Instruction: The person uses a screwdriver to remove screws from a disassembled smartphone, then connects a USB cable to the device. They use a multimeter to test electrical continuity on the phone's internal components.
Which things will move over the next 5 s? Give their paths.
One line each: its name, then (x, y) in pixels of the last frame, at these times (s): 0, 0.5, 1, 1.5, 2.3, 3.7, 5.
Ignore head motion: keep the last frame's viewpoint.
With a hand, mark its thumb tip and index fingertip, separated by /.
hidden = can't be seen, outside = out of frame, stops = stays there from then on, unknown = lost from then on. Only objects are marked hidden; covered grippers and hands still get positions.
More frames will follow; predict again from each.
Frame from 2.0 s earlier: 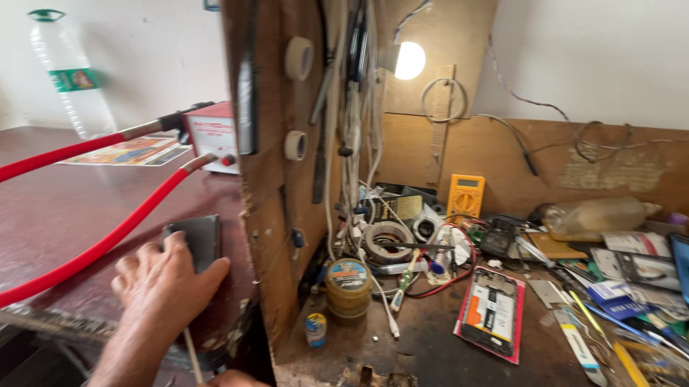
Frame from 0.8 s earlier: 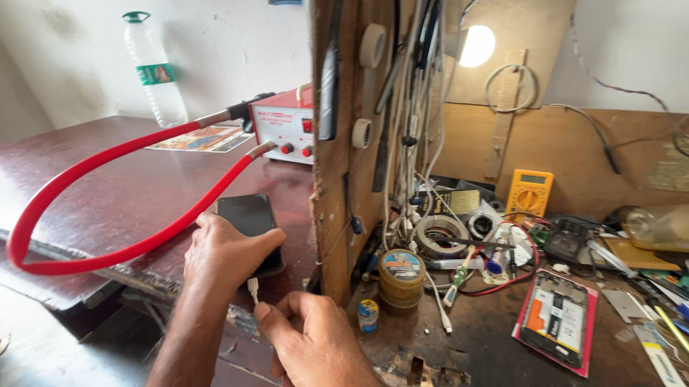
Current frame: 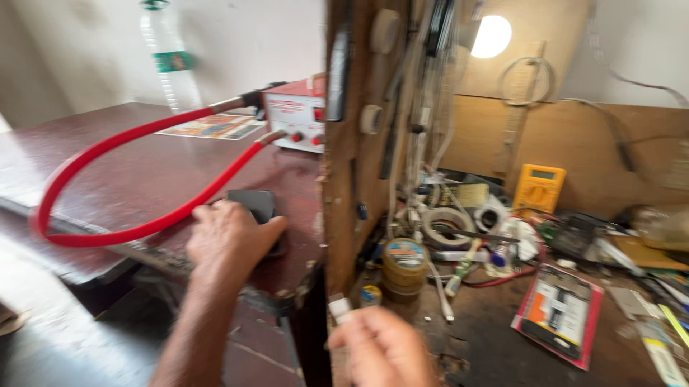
white USB cable: (340, 311) (645, 285) (583, 308) (598, 308) (598, 316) (571, 297) (561, 303)
disassembled smartphone with exposed battery: (559, 312) (559, 312) (541, 310) (554, 306) (539, 258) (542, 256) (535, 250)
left hand: (282, 229)/(214, 211) (327, 199)/(263, 158) (537, 342)/(496, 288) (555, 347)/(506, 288) (534, 270)/(540, 264) (543, 265)/(540, 258) (539, 265)/(529, 251)
right hand: (349, 320)/(341, 342) (653, 300)/(625, 304) (590, 315)/(580, 318) (605, 316)/(597, 319) (600, 323)/(606, 317) (572, 306)/(577, 307) (556, 309)/(567, 309)

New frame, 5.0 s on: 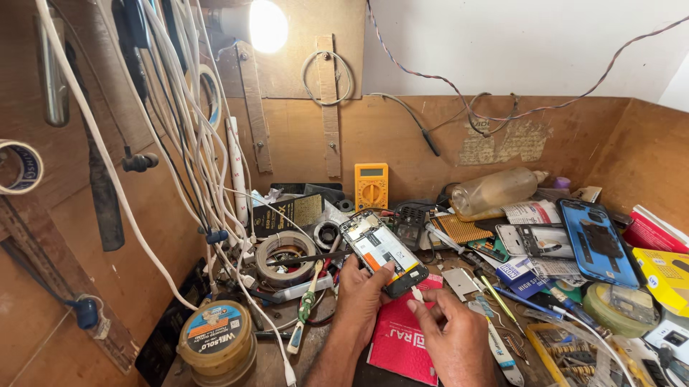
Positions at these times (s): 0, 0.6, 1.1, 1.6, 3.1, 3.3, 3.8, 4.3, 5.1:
white USB cable: (418, 295) (418, 288) (415, 293) (414, 297) (414, 306) (413, 308) (411, 317) (384, 345) (387, 356)
disassembled smartphone with exposed battery: (383, 253) (383, 252) (383, 250) (383, 251) (381, 259) (380, 261) (380, 265) (392, 287) (392, 296)
left hand: (391, 264)/(381, 250) (391, 261)/(382, 251) (392, 265)/(381, 246) (393, 270)/(380, 249) (386, 263)/(380, 255) (382, 262)/(376, 253) (382, 265)/(377, 251) (390, 275)/(388, 261) (393, 283)/(388, 264)
right hand: (415, 303)/(424, 298) (422, 294)/(414, 304) (419, 298)/(414, 312) (418, 300)/(412, 317) (407, 311)/(418, 308) (404, 312)/(418, 306) (421, 294)/(429, 305) (452, 282)/(451, 289) (438, 286)/(443, 268)

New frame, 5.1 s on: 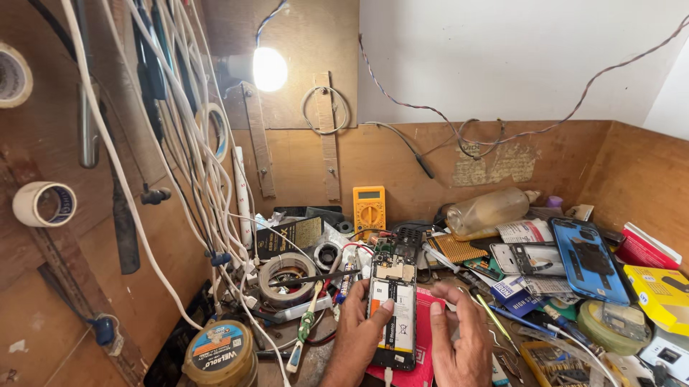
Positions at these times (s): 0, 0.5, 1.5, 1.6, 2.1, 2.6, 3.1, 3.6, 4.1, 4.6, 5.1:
white USB cable: (388, 376) (396, 376) (396, 375) (396, 374) (398, 374) (399, 376) (403, 377) (407, 375) outside (450, 358) (467, 351)
disassembled smartphone with exposed battery: (392, 315) (399, 314) (399, 312) (399, 312) (398, 310) (396, 311) (398, 312) (397, 311) (402, 297) (420, 272) (443, 283)
left hand: (392, 302)/(388, 283) (395, 303)/(387, 286) (396, 300)/(391, 281) (396, 301)/(391, 281) (391, 296)/(389, 281) (383, 292)/(387, 276) (385, 292)/(390, 277) (385, 290)/(391, 274) (354, 271)/(400, 266) (359, 274)/(389, 264) (368, 273)/(396, 271)
right hand: (436, 305)/(441, 286) (422, 310)/(429, 282) (418, 311)/(421, 277) (426, 305)/(432, 276) (426, 307)/(434, 283) (428, 308)/(436, 289) (426, 308)/(432, 290) (420, 309)/(428, 289) (394, 324)/(419, 284) (427, 310)/(433, 283) (471, 290)/(431, 279)

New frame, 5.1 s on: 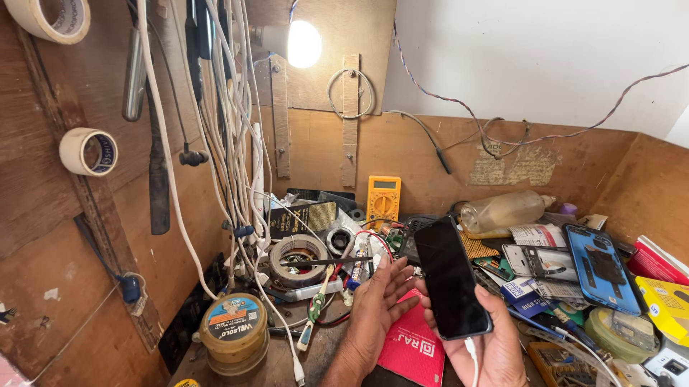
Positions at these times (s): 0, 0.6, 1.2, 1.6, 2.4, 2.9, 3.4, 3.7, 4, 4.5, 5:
white USB cable: (470, 347) (481, 349) (478, 350) (474, 350) (446, 355) (425, 366) hidden hidden hidden (421, 380) (403, 375)
disassembled smartphone with exposed battery: (451, 278) (456, 282) (453, 282) (449, 284) (417, 267) (405, 308) (407, 316) (409, 315) (408, 316) (409, 316) (401, 312)
left hand: (378, 261)/(404, 262) (383, 261)/(410, 265) (384, 263)/(412, 268) (387, 263)/(411, 269) (399, 271)/(408, 255) (398, 295)/(386, 260) (405, 289)/(398, 268) (402, 292)/(399, 269) (401, 293)/(397, 268) (401, 292)/(401, 266) (389, 286)/(387, 261)
right hand: (481, 288)/(439, 273) (491, 283)/(444, 273) (487, 286)/(440, 275) (484, 287)/(438, 275) (429, 300)/(422, 283) (418, 309)/(424, 287) (418, 281)/(420, 271) (418, 283)/(423, 273) (415, 284)/(424, 282) (430, 282)/(427, 281) (458, 277)/(449, 282)

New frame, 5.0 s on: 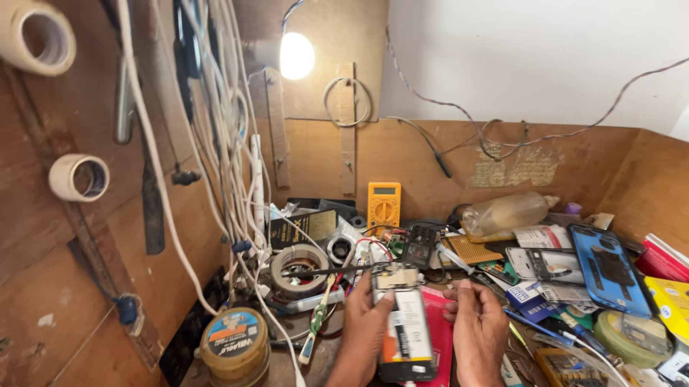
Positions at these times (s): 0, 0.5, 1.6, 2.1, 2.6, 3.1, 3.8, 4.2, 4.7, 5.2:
disassembled smartphone with exposed battery: (403, 322) (424, 331) stops
red multimeter probe with lead: hidden hidden (347, 227) (425, 266) (422, 285) (425, 293) (417, 282) (423, 284) (419, 286) (412, 291)
black multimeter probe with lead: hidden hidden hidden hidden hidden hidden (390, 245) (421, 276) (413, 281) (403, 291)
left hand: (393, 293)/(391, 268) (410, 306)/(392, 287) (342, 238)/(336, 231) (416, 257)/(416, 258) (411, 285)/(415, 282) (363, 275)/(366, 270) (391, 261)/(380, 256) (404, 297)/(413, 291) (363, 232)/(367, 230) (378, 225)/(380, 219)
right hand: (462, 282)/(454, 287) (464, 282)/(464, 286) (425, 298)/(432, 297) (416, 290)/(409, 286) (418, 296)/(415, 288) (422, 291)/(422, 289) (415, 287)/(413, 280) (419, 285)/(412, 289) (405, 289)/(403, 292) (397, 295)/(399, 294)

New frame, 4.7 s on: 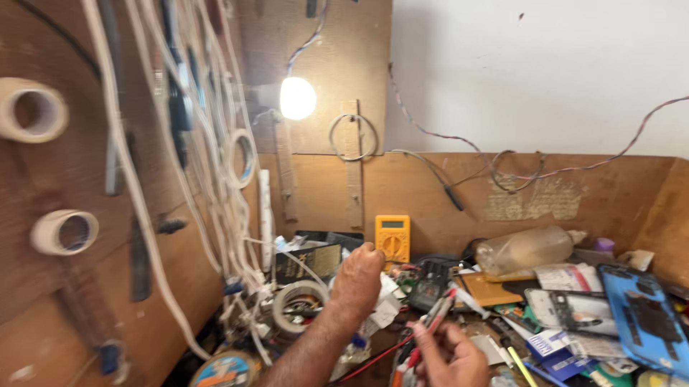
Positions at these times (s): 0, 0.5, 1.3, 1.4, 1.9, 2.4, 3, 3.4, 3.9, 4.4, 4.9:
red multimeter probe with lead: (433, 326) (426, 330) (425, 329) (422, 329) (422, 331) (426, 331) (426, 330) (443, 322) (464, 334) (473, 316) (465, 323)
black multimeter probe with lead: (426, 319) (416, 329) (415, 329) (412, 329) (412, 331) (415, 330) (417, 329) (433, 318) (393, 313) (391, 320) (396, 319)
left hand: (374, 266)/(378, 263) (390, 257)/(392, 251) (390, 245)/(387, 249) (390, 251)/(390, 243) (393, 261)/(391, 252) (395, 242)/(389, 249) (391, 240)/(389, 247) (420, 312)/(421, 309) (407, 322)/(407, 311) (400, 326)/(400, 316) (405, 328)/(404, 319)
right hand: (417, 328)/(416, 331) (409, 334)/(412, 332) (408, 334)/(410, 332) (409, 334)/(411, 333) (408, 334)/(410, 332) (411, 337)/(412, 332) (410, 329)/(410, 333) (430, 324)/(427, 326) (462, 321)/(451, 325) (461, 329)/(462, 321) (455, 332)/(456, 323)

